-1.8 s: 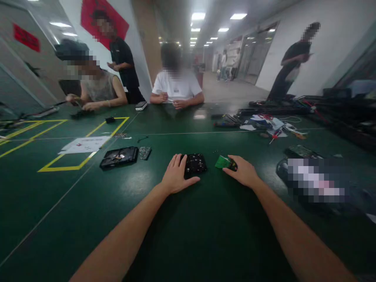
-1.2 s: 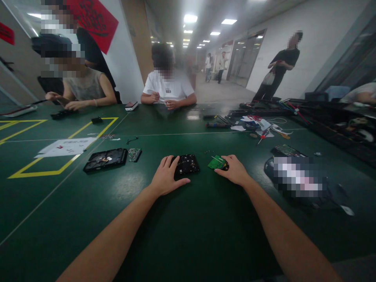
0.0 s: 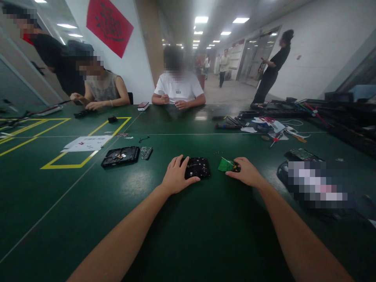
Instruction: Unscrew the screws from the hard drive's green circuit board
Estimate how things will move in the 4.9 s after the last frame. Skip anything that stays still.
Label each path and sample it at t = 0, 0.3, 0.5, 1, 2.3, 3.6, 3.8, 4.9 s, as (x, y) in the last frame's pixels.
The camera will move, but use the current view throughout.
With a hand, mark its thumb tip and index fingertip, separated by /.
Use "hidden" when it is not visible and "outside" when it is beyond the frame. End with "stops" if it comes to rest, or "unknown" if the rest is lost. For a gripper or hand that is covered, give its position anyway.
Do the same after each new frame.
green circuit board: (226, 165) (226, 166) (227, 163) (228, 164) (224, 163) (206, 173) stops
yellow and black screwdriver: (236, 166) (236, 165) (237, 165) (237, 165) (242, 163) (224, 170) (225, 170) (227, 170)
left hand: (197, 178)/(190, 157) (198, 178)/(190, 158) (197, 179)/(190, 159) (199, 181)/(194, 159) (207, 178)/(192, 161) (196, 187)/(200, 177) stops
right hand: (227, 173)/(231, 162) (227, 172)/(232, 160) (228, 171)/(234, 156) (229, 171)/(234, 155) (233, 162)/(234, 160) (215, 173)/(213, 168) (216, 174)/(214, 168) (219, 174)/(217, 170)

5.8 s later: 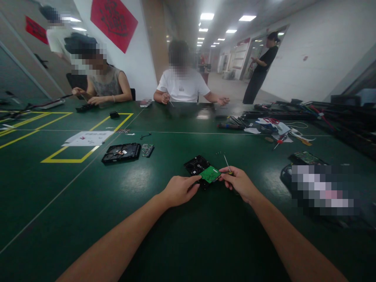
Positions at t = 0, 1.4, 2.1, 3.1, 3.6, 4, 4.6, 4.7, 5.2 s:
left hand: (199, 185)/(202, 176) (204, 163)/(203, 165) (186, 146)/(185, 149) (144, 149)/(147, 150) (135, 154)/(138, 153) (149, 155)/(150, 153) (177, 157)/(175, 155) (184, 156)/(183, 156) (215, 171)/(213, 177)

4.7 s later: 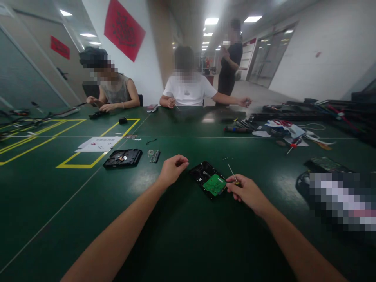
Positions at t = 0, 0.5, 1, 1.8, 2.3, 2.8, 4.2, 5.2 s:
yellow and black screwdriver: (235, 179) (235, 184) (233, 184) (245, 162) (232, 175) (232, 175) (235, 173) (236, 172)
left hand: (189, 163)/(188, 163) (222, 180)/(220, 186) (220, 177)/(220, 189) (217, 194)/(215, 184) (217, 197)/(209, 172) (218, 196)/(207, 172) (219, 204)/(220, 184) (220, 207)/(223, 184)
right hand: (228, 183)/(227, 181) (221, 187)/(222, 185) (223, 185)/(221, 186) (240, 162)/(238, 164) (223, 182)/(225, 179) (224, 181)/(228, 179) (227, 177)/(229, 180) (228, 175)/(229, 176)

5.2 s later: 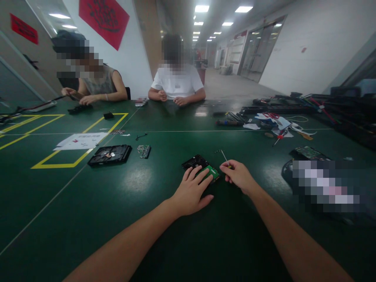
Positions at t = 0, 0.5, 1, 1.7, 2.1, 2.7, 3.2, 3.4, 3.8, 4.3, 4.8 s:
black hard drive: (201, 168) (201, 168) (200, 169) (201, 169) (201, 170) (202, 169) (202, 169) (197, 169) (193, 167) (193, 169) (193, 175)
green circuit board: (211, 173) (211, 173) (211, 173) (212, 173) (210, 173) (211, 173) (209, 173) (198, 175) (193, 172) (190, 176) (186, 178)
yellow and black screwdriver: (228, 163) (234, 159) (224, 155) (227, 156) (226, 162) (230, 161) (228, 161) stops
left hand: (212, 197)/(215, 175) (209, 191)/(214, 176) (208, 191)/(214, 176) (208, 190)/(215, 177) (212, 190)/(206, 167) (212, 190)/(206, 170) (207, 188)/(210, 174) (185, 181)/(197, 173) (194, 177)/(191, 169) (195, 184)/(195, 172) (185, 192)/(195, 182)
right hand: (220, 166)/(221, 167) (231, 160)/(230, 161) (226, 156)/(223, 149) (226, 156)/(226, 157) (226, 164)/(226, 164) (228, 164)/(228, 164) (227, 163)/(227, 164) (227, 164)/(227, 164) (227, 163)/(227, 164) stops

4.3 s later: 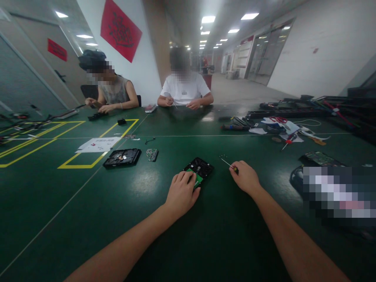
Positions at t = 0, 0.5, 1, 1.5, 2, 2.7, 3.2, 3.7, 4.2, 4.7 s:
black hard drive: (197, 172) (197, 178) (199, 175) (211, 185) (213, 190) stops
green circuit board: (194, 179) (190, 181) (190, 174) (203, 176) (205, 180) (205, 181) (205, 181) (205, 181) stops
yellow and black screwdriver: (232, 167) (230, 165) (216, 159) (229, 168) (227, 171) (223, 174) (224, 173) (223, 172) (222, 169) (242, 157)
left hand: (199, 187)/(199, 176) (189, 195)/(199, 185) (185, 186)/(200, 181) (189, 176)/(199, 173) (201, 177)/(205, 174) (201, 178)/(205, 176) (199, 177)/(204, 176) (202, 180)/(204, 175) (202, 179)/(205, 176) (215, 202)/(214, 182)
right hand: (231, 168)/(231, 169) (228, 167)/(228, 168) (210, 164)/(210, 165) (223, 175)/(224, 177) (220, 177)/(220, 179) (217, 179)/(217, 180) (217, 178)/(217, 179) (216, 179)/(216, 180) (219, 175)/(220, 170) (236, 159)/(244, 150)

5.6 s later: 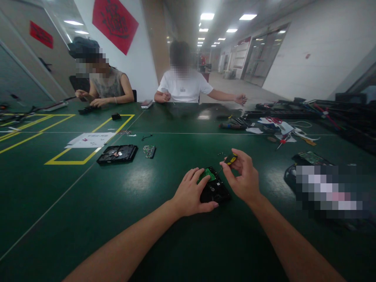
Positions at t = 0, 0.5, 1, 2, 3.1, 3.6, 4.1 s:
yellow and black screwdriver: (228, 161) (228, 163) (227, 164) (225, 166) (225, 166) (225, 165) (221, 166)
right hand: (225, 166)/(233, 149) (224, 167)/(230, 151) (223, 167)/(230, 152) (221, 169)/(228, 156) (220, 167)/(224, 156) (221, 167)/(226, 156) (227, 169)/(220, 155)

